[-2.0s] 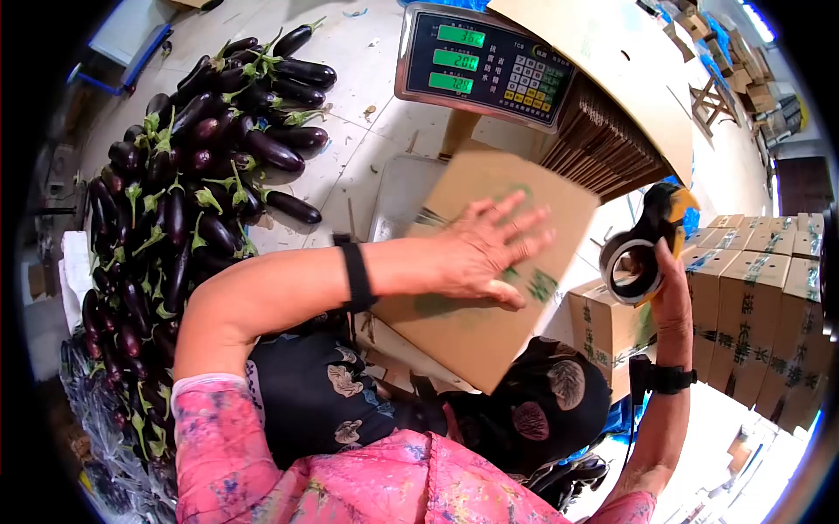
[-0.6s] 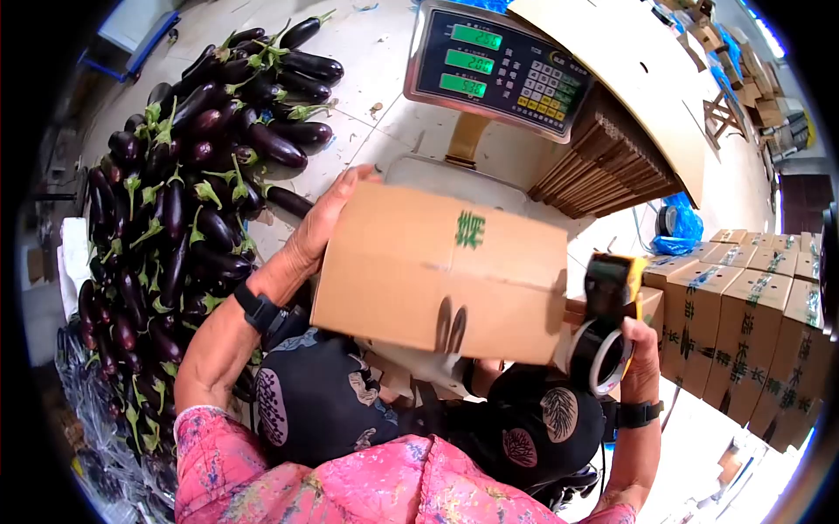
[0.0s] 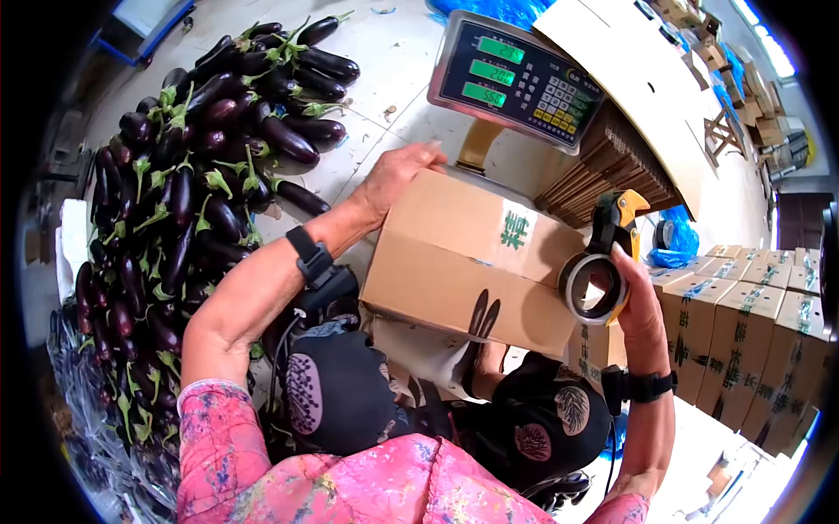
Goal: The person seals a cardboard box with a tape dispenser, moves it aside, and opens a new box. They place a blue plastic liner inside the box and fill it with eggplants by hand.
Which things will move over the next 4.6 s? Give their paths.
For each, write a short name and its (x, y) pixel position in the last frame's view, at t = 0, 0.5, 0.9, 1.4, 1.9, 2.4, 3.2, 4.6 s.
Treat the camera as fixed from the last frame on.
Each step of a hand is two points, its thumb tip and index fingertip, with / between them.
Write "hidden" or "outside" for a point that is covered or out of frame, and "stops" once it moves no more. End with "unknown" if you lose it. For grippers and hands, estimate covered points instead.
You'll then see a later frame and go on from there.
cardboard box with green printed tape and green smudge: (469, 262) (471, 269) (471, 269) (471, 269) (471, 269) (471, 269) (462, 258) (490, 260)
yellow tape dispenser: (603, 255) (592, 256) (534, 214) (483, 222) (479, 242) (463, 236) (481, 243) (606, 321)
left hand: (433, 141)/(446, 166) (486, 150)/(487, 147) (474, 176)/(487, 189) (418, 181)/(427, 194) (306, 171)/(307, 182) (360, 196)/(357, 202) (406, 180)/(403, 169) (436, 165)/(424, 145)
right hand: (619, 253)/(600, 247) (570, 298)/(607, 250) (513, 269)/(557, 204) (480, 274)/(518, 215) (479, 286)/(517, 240) (467, 274)/(492, 225) (472, 272)/(489, 219) (602, 344)/(627, 314)

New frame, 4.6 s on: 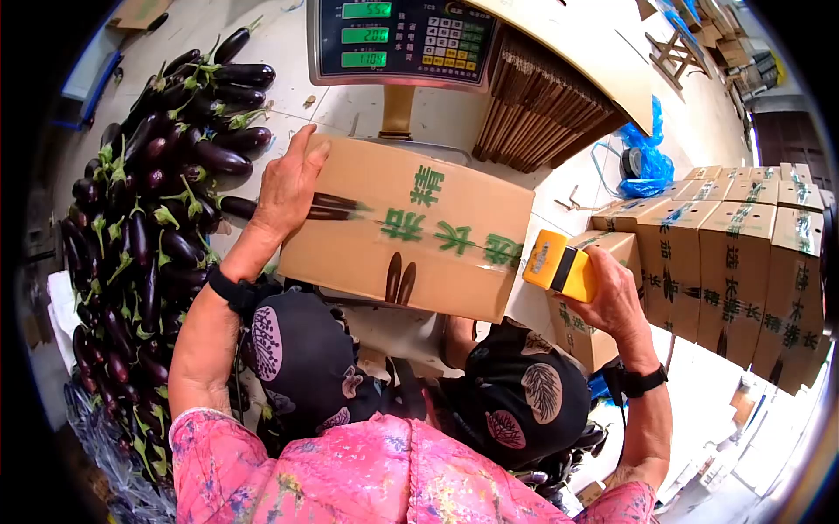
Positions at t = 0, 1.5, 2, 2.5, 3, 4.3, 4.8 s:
cardboard box with green printed tape and green smudge: (406, 225) (380, 237) (392, 246) (389, 244) (382, 237) (635, 303) (627, 302)
yellow tape dispenser: (560, 267) (515, 272) stops
left hand: (320, 145)/(314, 128) (305, 140)/(310, 141) (291, 144)/(314, 140) (391, 216)/(409, 162) (290, 162)/(324, 160) (637, 269)/(628, 263) (631, 279)/(616, 264)
right hand: (560, 294)/(583, 255) (508, 265)/(502, 256) (530, 237)/(556, 196) (438, 232)/(465, 177) (544, 194)/(504, 181) (674, 381)/(666, 361) (667, 384)/(662, 373)

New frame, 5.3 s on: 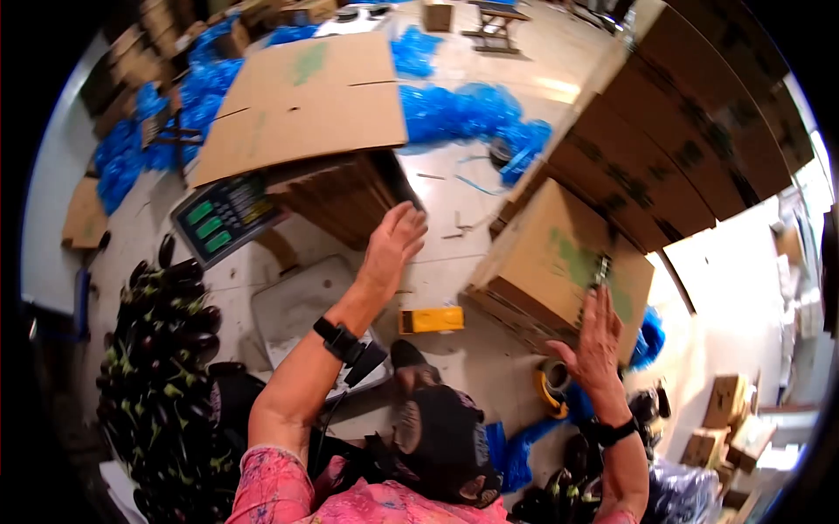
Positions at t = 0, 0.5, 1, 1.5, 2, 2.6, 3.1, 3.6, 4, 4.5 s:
folding brown cardboard box: (304, 105) (304, 105) (301, 107) (249, 165) (185, 303) (223, 377) (220, 356) (218, 345) (230, 329) (240, 312)
left hand: (408, 211)/(412, 206) (371, 143)/(383, 146) (337, 325)/(342, 309) (208, 412)/(210, 405) (321, 486)/(322, 482) outside/(308, 522) outside outside outside outside/(327, 519)
right hand: (554, 344)/(594, 293) (456, 331)/(454, 307) (401, 133)/(401, 135) (376, 191)/(373, 193) (222, 426)/(239, 386) (294, 465)/(290, 431) (295, 443)/(289, 402) (287, 429)/(294, 399) (291, 397)/(300, 368) (303, 370)/(303, 336)

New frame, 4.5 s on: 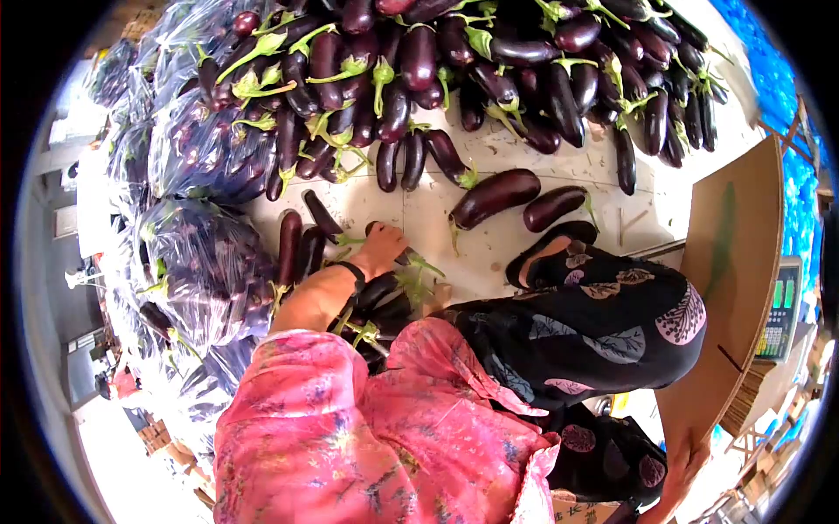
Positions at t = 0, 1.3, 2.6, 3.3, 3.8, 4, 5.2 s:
folding brown cardboard box: (721, 301) (720, 374) (686, 395) (668, 362) (683, 366) (673, 357) (668, 319)
left hand: (392, 259)/(405, 240) (807, 320)/(792, 226) (709, 383)/(716, 361) (763, 445)/(773, 382) (754, 342)/(762, 306) (761, 303)/(752, 283) (763, 305)/(761, 286)
right hand: (689, 438)/(701, 428) (693, 481)/(708, 442) (738, 446)/(744, 440) (689, 389)/(724, 368) (720, 431)/(741, 432) (672, 430)/(716, 412) (724, 432)/(735, 414)

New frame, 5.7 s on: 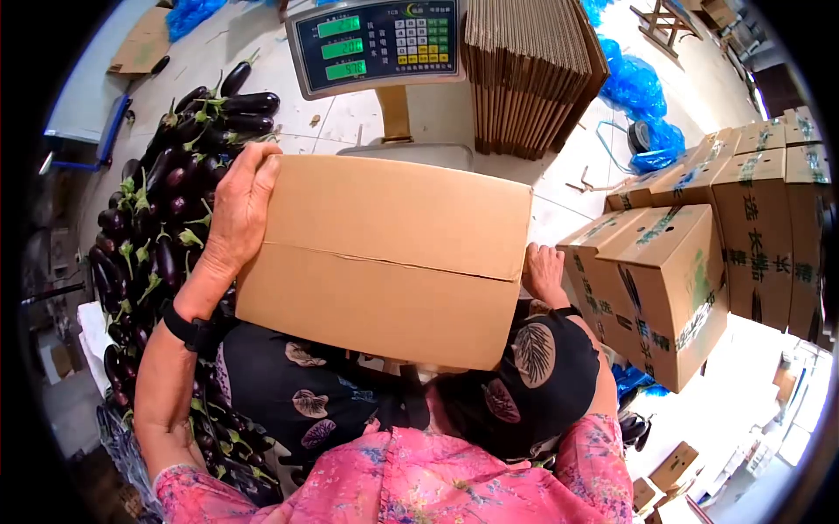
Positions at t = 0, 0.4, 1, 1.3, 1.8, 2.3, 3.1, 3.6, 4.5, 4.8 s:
yellow tape dispenser: (591, 252) (627, 224) (329, 226) (344, 225) (330, 228) (315, 227) (359, 226) (358, 229) (352, 225) (348, 227)
folding brown cardboard box: (387, 259) (394, 241) (413, 234) (428, 237) (428, 237) (428, 237) (428, 237) (428, 237) (411, 237) (408, 237)
left hand: (274, 158)/(274, 157) (266, 162)/(270, 156) (263, 177)/(265, 165) (161, 222)/(209, 187) (207, 237)/(236, 247) (202, 214)/(214, 230) (199, 206)/(209, 222) (232, 210)/(240, 221) (273, 183)/(287, 171) (277, 174)/(289, 166)
right hand: (528, 269)/(534, 252) (624, 254)/(635, 203) (322, 309)/(326, 219) (329, 308)/(324, 216) (319, 303)/(304, 213) (308, 303)/(298, 214) (349, 291)/(336, 204) (338, 283)/(333, 207) (340, 278)/(322, 204) (344, 277)/(332, 205)

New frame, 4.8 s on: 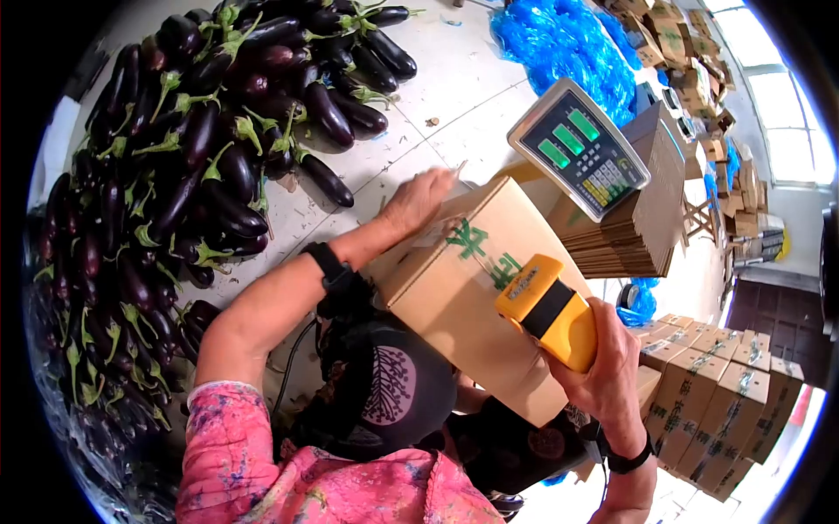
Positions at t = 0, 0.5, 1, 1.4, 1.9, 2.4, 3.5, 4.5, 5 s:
yellow tape dispenser: (548, 312) (558, 323) (599, 389) (584, 397) (553, 394) (575, 375) hidden hidden hidden
folding brown cardboard box: (478, 295) (481, 304) (497, 305) (503, 310) (509, 319) (513, 321) (460, 295) (486, 312) (475, 314)
left hand: (448, 181)/(451, 177) (536, 225)/(534, 181) (533, 222)/(538, 185) (540, 222)/(541, 186) (543, 218)/(545, 186) (545, 219)/(547, 188) (474, 154)/(462, 130) (507, 308)/(494, 264) (429, 265)/(420, 272)
right hand: (551, 354)/(583, 311) (577, 370)/(605, 338) (596, 421)/(623, 393) (579, 422)/(602, 396) (547, 408)/(569, 391) (546, 375)/(546, 370) (534, 314)/(519, 301) (503, 415)/(550, 377) (593, 316)/(565, 313)

